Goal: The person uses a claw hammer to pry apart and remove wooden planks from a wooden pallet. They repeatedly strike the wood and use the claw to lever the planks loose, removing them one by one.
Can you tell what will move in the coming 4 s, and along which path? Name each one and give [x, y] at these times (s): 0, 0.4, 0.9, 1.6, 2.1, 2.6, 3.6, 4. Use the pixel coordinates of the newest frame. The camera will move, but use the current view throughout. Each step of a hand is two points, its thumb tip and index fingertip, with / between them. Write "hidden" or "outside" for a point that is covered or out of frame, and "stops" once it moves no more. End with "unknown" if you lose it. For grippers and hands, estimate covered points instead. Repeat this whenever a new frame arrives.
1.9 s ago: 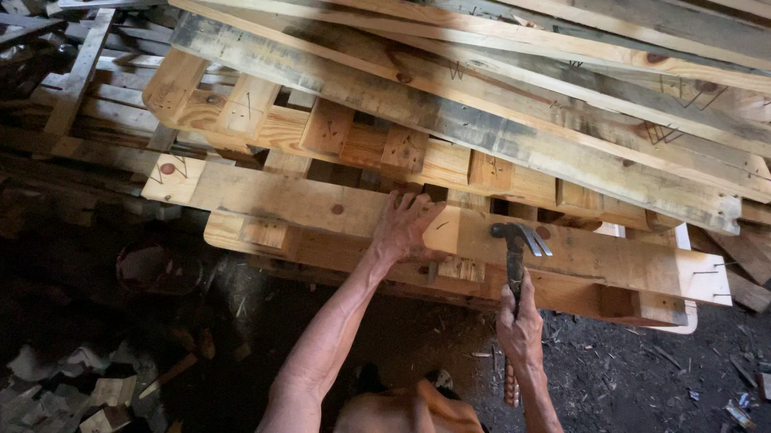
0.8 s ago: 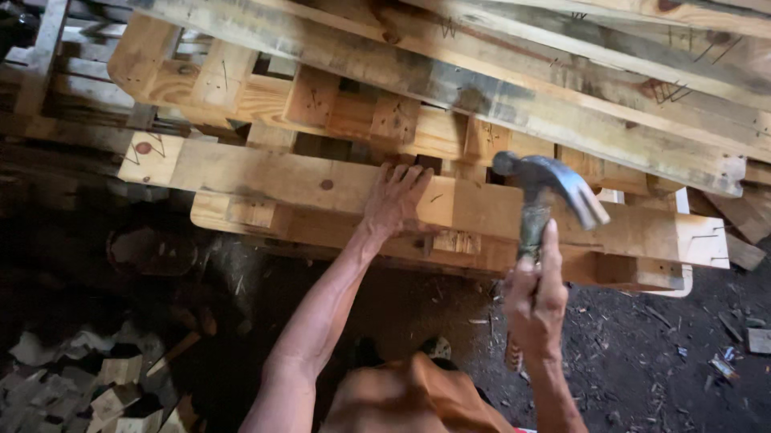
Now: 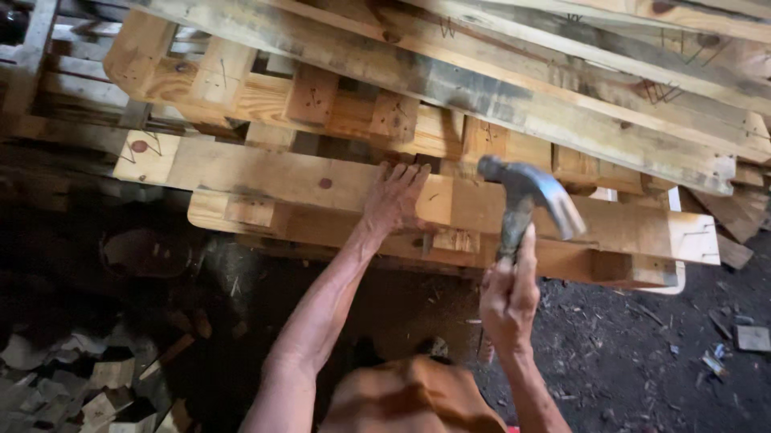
metal claw hammer: [513, 231] [490, 232] [466, 229] [552, 277] [666, 287] [711, 287] [673, 264] [681, 269]
long wooden plank with knots: [428, 198] [428, 198] [428, 198] [358, 184] [362, 186] [365, 199] [387, 190] [387, 187]
left hand: [431, 232]/[423, 166] [442, 236]/[422, 158] [443, 234]/[423, 159] [360, 215]/[361, 157] [570, 253]/[579, 190] [563, 256]/[577, 209] [565, 253]/[582, 205] [562, 258]/[577, 210]
right hand: [504, 254]/[529, 218] [488, 254]/[510, 221] [465, 251]/[476, 219] [547, 284]/[570, 255] [662, 295]/[687, 276] [710, 295]/[737, 272] [661, 280]/[694, 253] [674, 285]/[705, 263]

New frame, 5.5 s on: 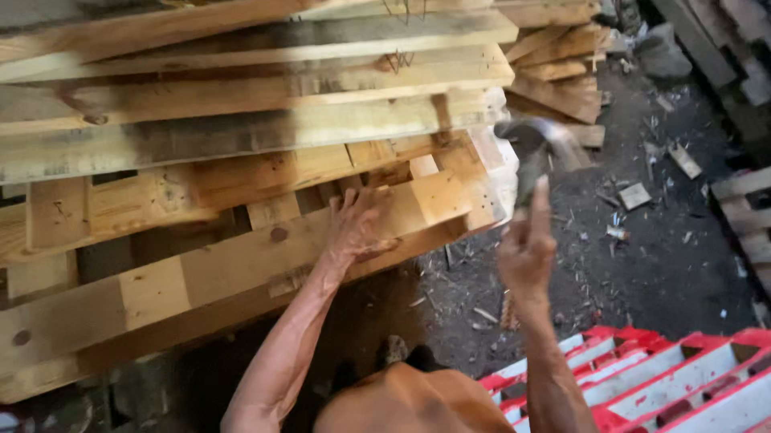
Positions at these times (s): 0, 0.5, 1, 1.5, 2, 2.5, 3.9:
metal claw hammer: [525, 198] [494, 206] [352, 231] [214, 288] [155, 300] [75, 305] outside
long wooden plank with knots: [152, 292] [170, 288] [198, 262] [215, 243] [228, 251] [270, 203] [250, 205]
left hand: [393, 248]/[389, 195] [404, 242]/[390, 188] [201, 298]/[173, 240] [224, 282]/[211, 233] [136, 271]/[96, 250] [172, 257]/[145, 235] [156, 266]/[130, 246]
right hand: [518, 211]/[541, 180] [482, 223]/[485, 220] [359, 254]/[358, 220] [214, 306]/[216, 259] [173, 312]/[147, 273] [87, 307]/[44, 280] outside

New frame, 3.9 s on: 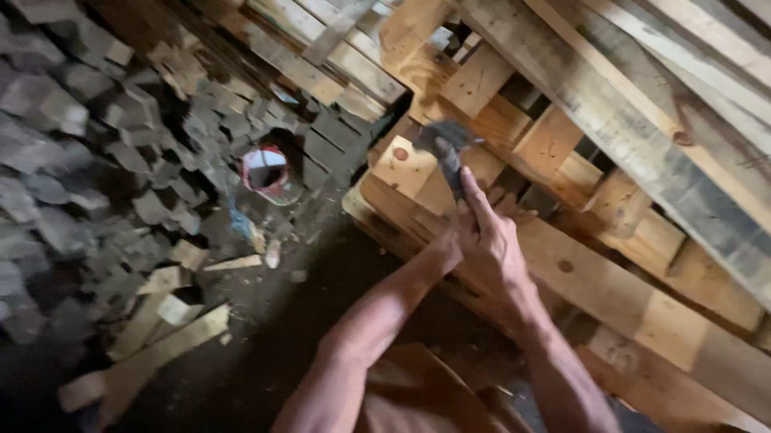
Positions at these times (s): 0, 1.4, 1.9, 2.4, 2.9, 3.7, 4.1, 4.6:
metal claw hammer: [461, 192] [475, 175] [451, 176] [465, 160] [547, 221] [626, 226] [475, 185] [478, 196]
long wooden plank with knots: [651, 320] [642, 318] [654, 316] [653, 316] [662, 312] [592, 335] [554, 296] [523, 299]
left hand: [503, 242]/[509, 214] [497, 237]/[502, 210] [494, 232]/[497, 207] [492, 231]/[492, 206] [497, 224]/[499, 210] [499, 225]/[494, 212] [392, 148]/[389, 159] [393, 159]/[393, 181]
right hand: [465, 215]/[470, 167] [477, 179]/[490, 133] [470, 201]/[458, 164] [475, 192]/[480, 153] [543, 230]/[539, 193] [652, 156]/[658, 168] [456, 119]/[470, 144] [466, 151]/[485, 165]

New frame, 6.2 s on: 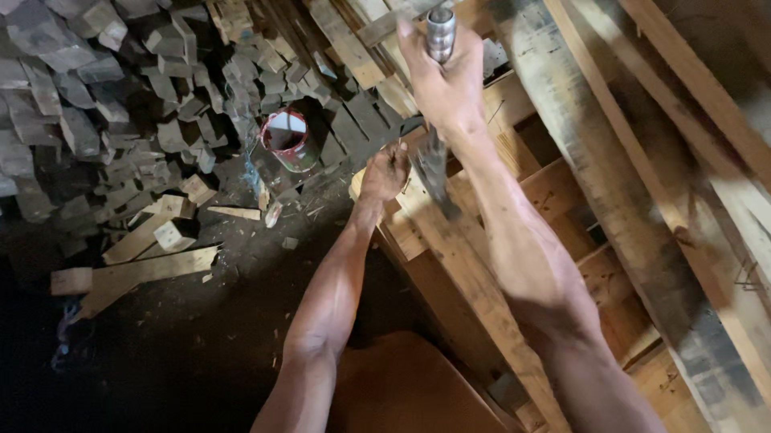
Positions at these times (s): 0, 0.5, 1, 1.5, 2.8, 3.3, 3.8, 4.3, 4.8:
metal claw hammer: [435, 126] [489, 236] [445, 172] [454, 205] [497, 250] [536, 302] [592, 381] outside outside
long wooden plank with knots: [512, 339] [503, 335] [516, 326] [508, 332] [507, 325] [555, 402] [534, 412] [526, 411] [535, 415]
left hand: [405, 143]/[405, 160] [418, 163]/[413, 169] [413, 142]/[413, 158] [402, 147]/[412, 158] [407, 146]/[413, 154] [433, 201]/[434, 203] [483, 239]/[471, 246] [504, 282]/[503, 271] [523, 304]/[521, 302]
right hand: [401, 24]/[420, 63] [595, 252]/[566, 241] [421, 131]/[438, 151] [438, 164]/[456, 184] [496, 210]/[501, 216] [645, 355]/[621, 328] outside outside outside

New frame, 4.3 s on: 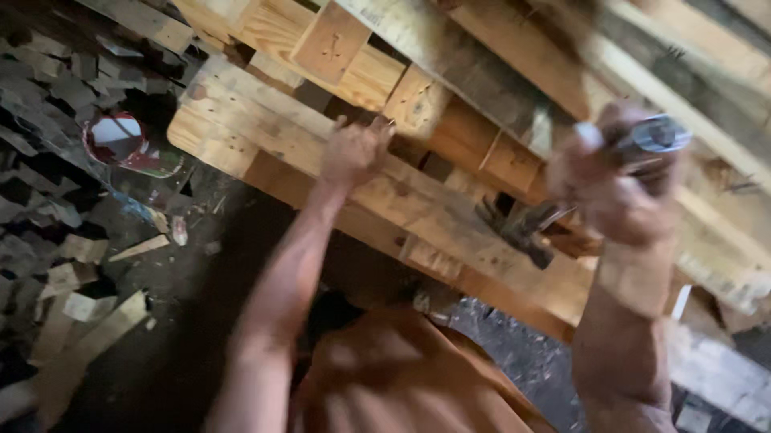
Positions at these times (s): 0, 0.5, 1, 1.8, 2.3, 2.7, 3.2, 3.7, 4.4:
metal claw hammer: [566, 198] [562, 225] [659, 257] outside outside outside outside outside outside
long wooden plank with knots: [464, 229] [469, 225] [481, 228] [514, 245] [530, 251] [556, 256] [554, 252] [537, 254] [596, 268]
left hand: [385, 133]/[384, 127] [401, 138]/[404, 140] [435, 150]/[428, 152] [672, 261]/[646, 266] [734, 347]/[717, 337] [720, 341]/[723, 332] [730, 342]/[707, 329] [752, 338]/[739, 338] outside/[751, 344]
right hand: [607, 182]/[612, 130] [519, 175]/[533, 186] outside/[766, 282] outside outside outside outside outside outside

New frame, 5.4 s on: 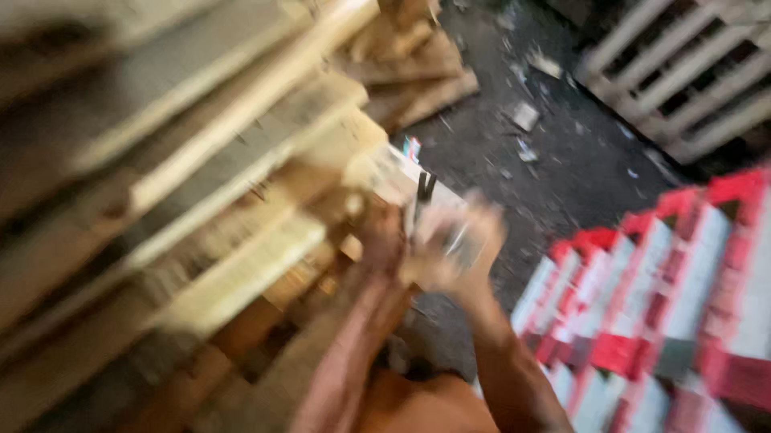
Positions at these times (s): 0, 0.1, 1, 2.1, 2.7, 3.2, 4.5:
metal claw hammer: [440, 223] [429, 191] [424, 244] [504, 168] [464, 231] [471, 287] outside
long wooden plank with knots: [295, 367] [287, 364] [272, 392] [275, 374] [282, 393] outside outside
left hand: [398, 190]/[394, 195] [400, 190]/[396, 196] [417, 146]/[418, 164] [414, 189]/[410, 190] [418, 185]/[410, 185] [405, 201]/[416, 206] outside
right hand: [474, 90]/[487, 98] [424, 168]/[440, 155] [398, 300]/[428, 296] [584, 88]/[573, 114] [469, 234]/[479, 226] [588, 320]/[558, 286] outside

